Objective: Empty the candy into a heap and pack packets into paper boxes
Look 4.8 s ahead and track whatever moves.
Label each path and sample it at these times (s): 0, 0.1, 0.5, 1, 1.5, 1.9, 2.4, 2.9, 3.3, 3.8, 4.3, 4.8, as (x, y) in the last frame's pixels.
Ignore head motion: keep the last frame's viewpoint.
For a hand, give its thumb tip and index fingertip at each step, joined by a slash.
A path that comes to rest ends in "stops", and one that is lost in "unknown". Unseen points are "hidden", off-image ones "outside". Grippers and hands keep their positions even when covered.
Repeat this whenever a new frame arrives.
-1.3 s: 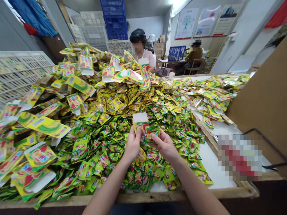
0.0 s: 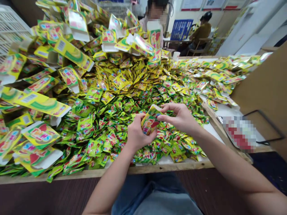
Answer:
yellow-green paper candy box: (151, 120) (151, 120) (152, 124) (148, 116) (153, 120) (236, 50) hidden hidden hidden hidden hidden hidden
yellow-green paper candy box: (44, 104) (44, 104) (44, 104) (44, 104) (44, 104) (44, 104) (44, 104) (44, 104) (44, 104) (44, 104) (44, 104) (41, 109)
yellow candy packet: hidden hidden hidden hidden hidden hidden (174, 90) (172, 104) (163, 114) (163, 115) (156, 121) (156, 121)
green candy packet: hidden hidden hidden hidden hidden hidden hidden hidden (118, 94) (143, 106) (154, 123) (156, 123)
left hand: (155, 128)/(146, 117) (155, 129)/(147, 118) (157, 132)/(151, 122) (148, 118)/(142, 115) (148, 120)/(147, 119) (153, 124)/(151, 115) (154, 125)/(155, 123) (126, 101)/(124, 99) (123, 96)/(121, 98) (135, 100)/(134, 104) (149, 122)/(150, 124) (46, 99)/(47, 98)
right hand: (157, 115)/(160, 115) (159, 115)/(158, 116) (153, 129)/(151, 129) (153, 116)/(148, 119) (156, 125)/(156, 116) (219, 69)/(223, 65) (171, 92)/(173, 91) (171, 99)/(171, 102) (160, 112)/(161, 111) (161, 113)/(159, 112) (150, 126)/(152, 126) (153, 122)/(155, 123)

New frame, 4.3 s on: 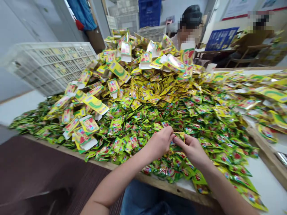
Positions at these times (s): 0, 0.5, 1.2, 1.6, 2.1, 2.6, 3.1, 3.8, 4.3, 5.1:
yellow-green paper candy box: (95, 104) (92, 107) (179, 134) (169, 131) (174, 137) (177, 140) (176, 139) (175, 139) (176, 130) (179, 131)
yellow candy packet: (178, 136) (179, 136) (189, 135) (206, 130) (190, 131) hidden hidden hidden hidden hidden
green candy packet: (176, 138) (178, 138) (188, 137) (201, 133) (188, 133) hidden hidden hidden hidden hidden
left hand: (171, 135)/(171, 138) (97, 101)/(97, 100) (189, 144)/(185, 125) (164, 137)/(163, 124) (171, 143)/(173, 130) (175, 145)/(175, 132) (172, 145)/(174, 132) (174, 144)/(172, 130) (175, 137)/(168, 120) (174, 136)/(174, 130)
right hand: (172, 140)/(174, 141) (175, 136)/(177, 138) (191, 135)/(183, 132) (203, 131)/(202, 126) (185, 135)/(185, 133) (185, 139)/(184, 137) (183, 137)/(182, 134) (181, 133)/(182, 133) (179, 135)/(180, 129) (179, 137)/(179, 133)

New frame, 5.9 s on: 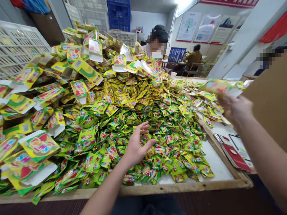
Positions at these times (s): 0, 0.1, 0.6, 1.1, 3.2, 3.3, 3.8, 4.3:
yellow-green paper candy box: (220, 88) (234, 74) hidden hidden hidden hidden hidden hidden
yellow-green paper candy box: (39, 145) (39, 145) (39, 145) (39, 145) (39, 145) (37, 145) (103, 131) (156, 143)
small bunch of candy packets: hidden hidden (181, 113) (170, 120) (163, 132) (163, 131) (171, 125) (177, 134)
left hand: (156, 142)/(150, 125) (155, 140)/(151, 129) (148, 137)/(149, 137) (115, 122)/(115, 123) (59, 154)/(19, 152) (60, 137)/(13, 145) (109, 141)/(86, 123) (157, 153)/(157, 133)
right hand: (217, 99)/(218, 96) (223, 95)/(223, 92) (180, 112)/(178, 112) (172, 117)/(168, 114) (163, 128)/(163, 129) (162, 129)/(162, 130) (168, 124)/(167, 125) (171, 135)/(168, 133)

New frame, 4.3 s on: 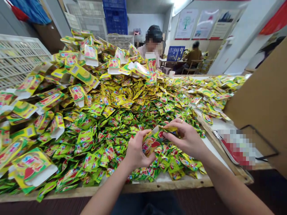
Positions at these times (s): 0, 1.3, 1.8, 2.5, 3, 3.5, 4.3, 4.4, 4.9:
yellow-green paper candy box: (142, 69) (142, 69) (142, 69) (142, 69) (142, 69) (142, 69) (138, 91) (146, 119) (149, 127)
yellow-green paper candy box: hidden hidden hidden hidden hidden hidden (150, 91) (156, 111) (157, 117)
green candy packet: hidden hidden hidden (159, 104) (163, 114) (152, 133) (160, 128) (157, 134) (154, 139)
yellow candy packet: hidden hidden hidden hidden (122, 105) (150, 128) (161, 126) (157, 133) (153, 137)
left hand: (152, 150)/(151, 131) (151, 149)/(148, 133) (150, 138)/(149, 134) (144, 137)/(146, 136) (118, 106)/(122, 104) (146, 126)/(147, 128) (138, 90)/(139, 94) (144, 114)/(146, 118) (149, 126)/(149, 125)
right hand: (163, 132)/(161, 130) (146, 145)/(148, 146) (157, 141)/(160, 132) (156, 107)/(160, 107) (158, 113)/(163, 114) (156, 124)/(151, 127) (160, 130)/(158, 126) (155, 136)/(153, 131) (151, 139)/(148, 135)

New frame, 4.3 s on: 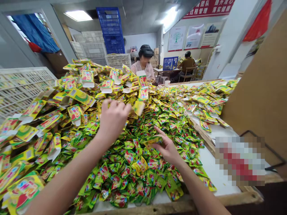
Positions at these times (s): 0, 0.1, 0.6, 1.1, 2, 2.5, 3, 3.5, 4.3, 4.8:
yellow-green paper candy box: (128, 109) (137, 135) (141, 142) (139, 144) (139, 150) (140, 152) (142, 145) hidden hidden hidden
yellow-green paper candy box: (139, 107) (146, 126) (150, 131) stops
green candy packet: (152, 142) (150, 149) (146, 155) (162, 146) (148, 151) hidden hidden hidden hidden hidden
yellow candy packet: (152, 140) (150, 148) (145, 153) (161, 143) (145, 148) hidden hidden hidden hidden hidden
green candy packet: hidden hidden hidden hidden hidden hidden hidden hidden (162, 124) (163, 138)
left hand: (126, 109)/(128, 112) (133, 131)/(136, 134) (140, 142)/(142, 139) (142, 153)/(134, 138) (142, 155)/(134, 142) (143, 157)/(136, 146) (140, 152)/(136, 140) (142, 152)/(141, 141) (115, 137)/(114, 135) (123, 127)/(123, 127)
right hand: (151, 145)/(150, 140) (147, 152)/(145, 147) (144, 155)/(140, 151) (159, 144)/(160, 142) (146, 151)/(141, 149) (141, 149)/(145, 144) (141, 148)/(142, 146) unknown

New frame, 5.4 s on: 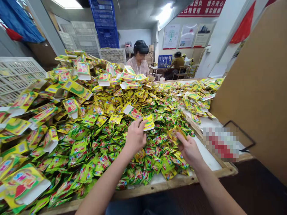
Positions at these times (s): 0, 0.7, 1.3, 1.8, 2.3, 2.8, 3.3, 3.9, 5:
yellow-green paper candy box: (148, 123) (138, 130) (141, 137) (141, 139) (144, 136) (194, 69) hidden hidden hidden
yellow-green paper candy box: (134, 113) (134, 113) (134, 113) (134, 113) (134, 113) (134, 113) (134, 113) (134, 113) (140, 110)
green candy packet: (178, 137) (147, 151) (152, 135) hidden hidden hidden hidden hidden hidden
yellow candy packet: (176, 134) (146, 149) (148, 133) hidden hidden hidden hidden hidden hidden
yellow candy packet: (116, 119) (116, 119) (116, 119) (116, 119) (116, 119) (116, 119) (116, 120) (134, 130) (150, 127)
green candy packet: hidden hidden hidden hidden hidden hidden (157, 116) (141, 132) (152, 129)
left hand: (146, 133)/(150, 124) (148, 135)/(138, 125) (144, 141)/(138, 133) (147, 143)/(139, 133) (144, 140)/(140, 131) (126, 129)/(123, 122) (116, 124)/(116, 120) (137, 132)/(136, 131) (140, 113)/(136, 107)
right hand: (174, 133)/(173, 133) (147, 148)/(143, 144) (147, 136)/(146, 132) (143, 134)/(146, 133) (145, 139)/(150, 131) (189, 87)/(203, 80) (157, 122)/(154, 114) (142, 132)/(146, 128) (152, 127)/(151, 126)

